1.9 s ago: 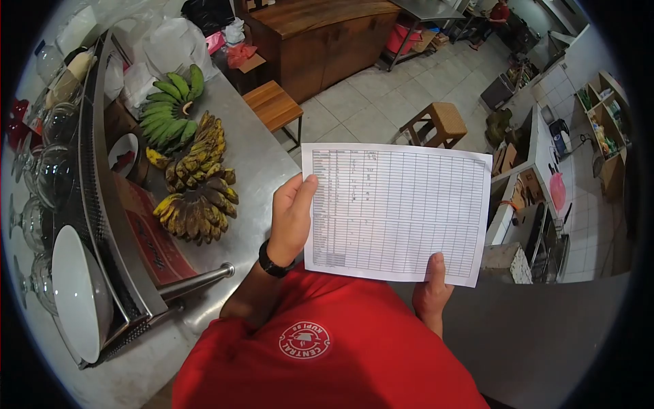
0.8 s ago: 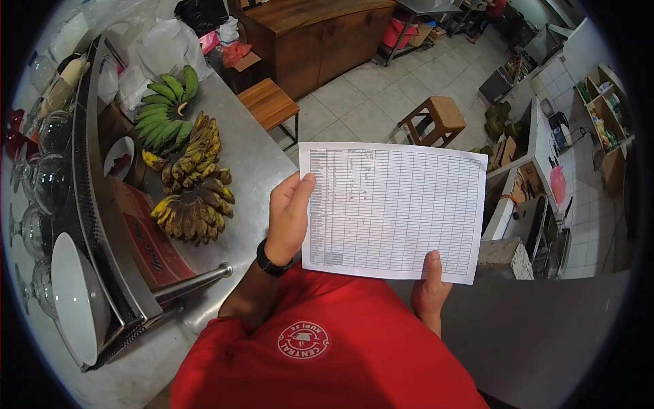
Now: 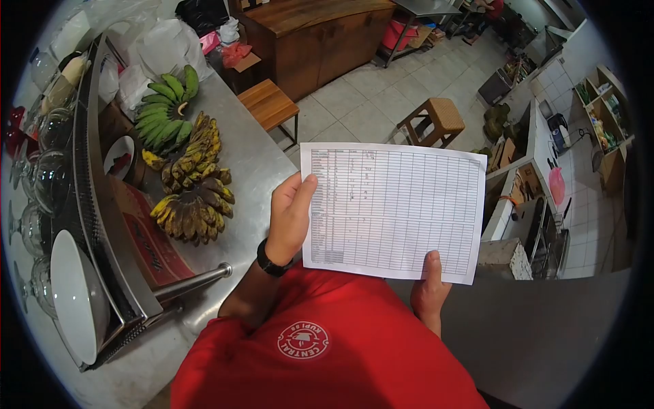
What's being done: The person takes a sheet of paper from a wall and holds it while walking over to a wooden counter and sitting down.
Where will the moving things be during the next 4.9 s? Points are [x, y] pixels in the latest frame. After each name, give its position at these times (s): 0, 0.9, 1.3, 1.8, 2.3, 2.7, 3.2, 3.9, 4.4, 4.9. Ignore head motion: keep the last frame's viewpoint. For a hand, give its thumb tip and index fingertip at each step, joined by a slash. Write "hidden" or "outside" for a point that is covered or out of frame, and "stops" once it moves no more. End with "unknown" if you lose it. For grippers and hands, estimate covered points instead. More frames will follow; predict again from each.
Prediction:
left hand: [312, 178]/[329, 175] [329, 187]/[329, 175] [328, 190]/[327, 176] [329, 195]/[334, 186] stops

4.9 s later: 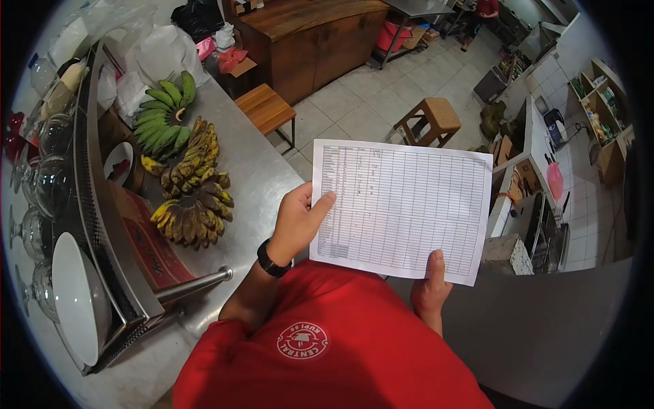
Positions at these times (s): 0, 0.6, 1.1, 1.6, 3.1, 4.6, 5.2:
printed sheet of paper: [402, 210] [399, 210] [399, 209] [399, 208] [415, 195] [464, 127] [366, 45]
left hand: [331, 195]/[338, 188] [328, 195]/[336, 188] [329, 194]/[336, 188] [330, 193]/[337, 186] [365, 183]/[368, 182] [435, 112]/[429, 113] [333, 45]/[332, 49]
right hand: [439, 254]/[437, 235] [438, 254]/[435, 236] [437, 254]/[435, 235] [438, 254]/[437, 235] [484, 235]/[476, 228] [498, 155]/[496, 156] [408, 50]/[408, 52]

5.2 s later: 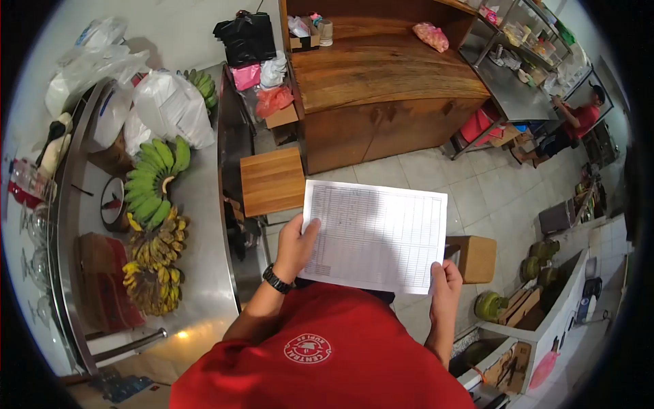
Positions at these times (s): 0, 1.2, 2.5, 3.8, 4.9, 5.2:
printed sheet of paper: [373, 236] [355, 73] [354, 77] [362, 79] [362, 88] [363, 89]
left hand: [318, 219]/[320, 219] [327, 70]/[324, 75] [338, 66]/[339, 68] [359, 55]/[362, 65] stops
right hand: [436, 265]/[433, 269] [384, 78]/[387, 81] [372, 69]/[389, 61] [382, 193]/[384, 202] [383, 113]/[384, 115] [382, 114]/[384, 116]

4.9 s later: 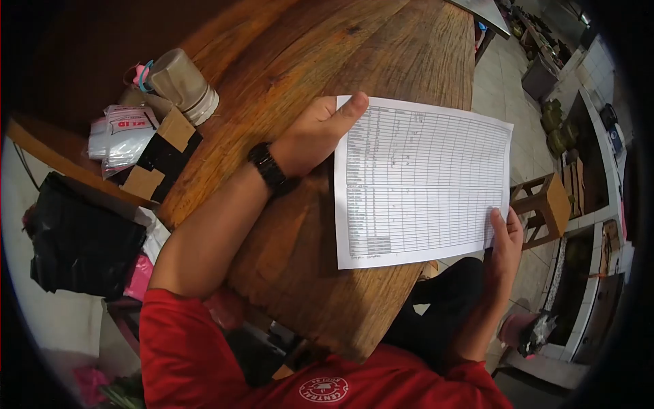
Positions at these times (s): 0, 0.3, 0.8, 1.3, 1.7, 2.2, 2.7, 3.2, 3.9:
printed sheet of paper: [426, 182] [438, 186] [442, 197] [443, 202] [457, 201] stops
left hand: [365, 93]/[381, 124] [369, 98]/[381, 128] [364, 98]/[380, 135] [337, 95]/[363, 123] [361, 97]/[375, 143] [365, 105]/[374, 131] [373, 110]/[371, 144] [368, 107]/[380, 139] [365, 105]/[374, 145]
right hand: [500, 207]/[492, 203] [504, 216]/[500, 211] [510, 230]/[502, 224] [513, 235]/[504, 230] [519, 239]/[508, 234] [516, 237]/[505, 233] stops

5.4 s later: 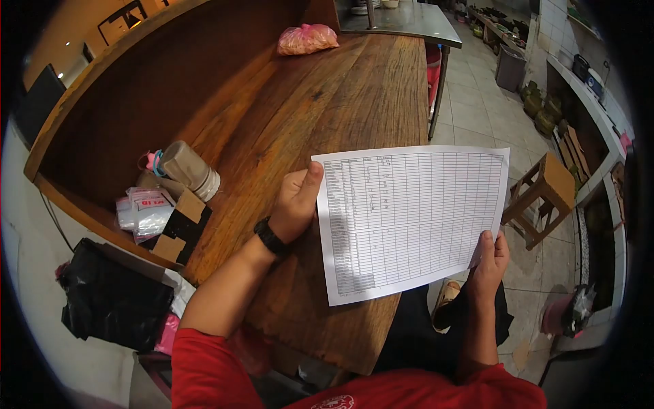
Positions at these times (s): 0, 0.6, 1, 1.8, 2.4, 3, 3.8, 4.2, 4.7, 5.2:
printed sheet of paper: [413, 220] [413, 220] [413, 220] [413, 220] [412, 219] [412, 219] [400, 213] [400, 217] [396, 218] [399, 223]
right hand: [489, 233]/[480, 231] [489, 232]/[479, 232] [489, 232]/[479, 232] [488, 233]/[479, 231] [489, 232]/[479, 232] [489, 233]/[478, 232] [489, 369]/[457, 348] [499, 403]/outside [503, 393]/outside [502, 380]/outside

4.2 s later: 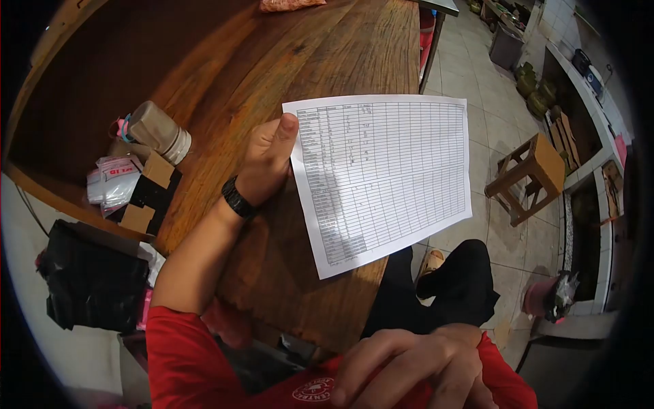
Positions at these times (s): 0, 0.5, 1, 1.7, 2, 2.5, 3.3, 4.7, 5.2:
printed sheet of paper: [386, 178] [382, 179] [385, 185] [387, 190] [386, 192] [381, 188] [401, 179] [425, 160] [424, 161]
left hand: [290, 114]/[317, 138] [290, 120]/[318, 138] [291, 119]/[321, 139] [297, 119]/[324, 129] [293, 115]/[323, 126] [293, 115]/[320, 134] [294, 118]/[318, 146] [327, 146]/[323, 154] [325, 147]/[320, 154]
right hand: outside [504, 401]/outside [505, 385]/outside outside outside [480, 249]/[471, 243] [483, 202]/[477, 195] [499, 199]/[492, 190] [496, 200]/[489, 191]

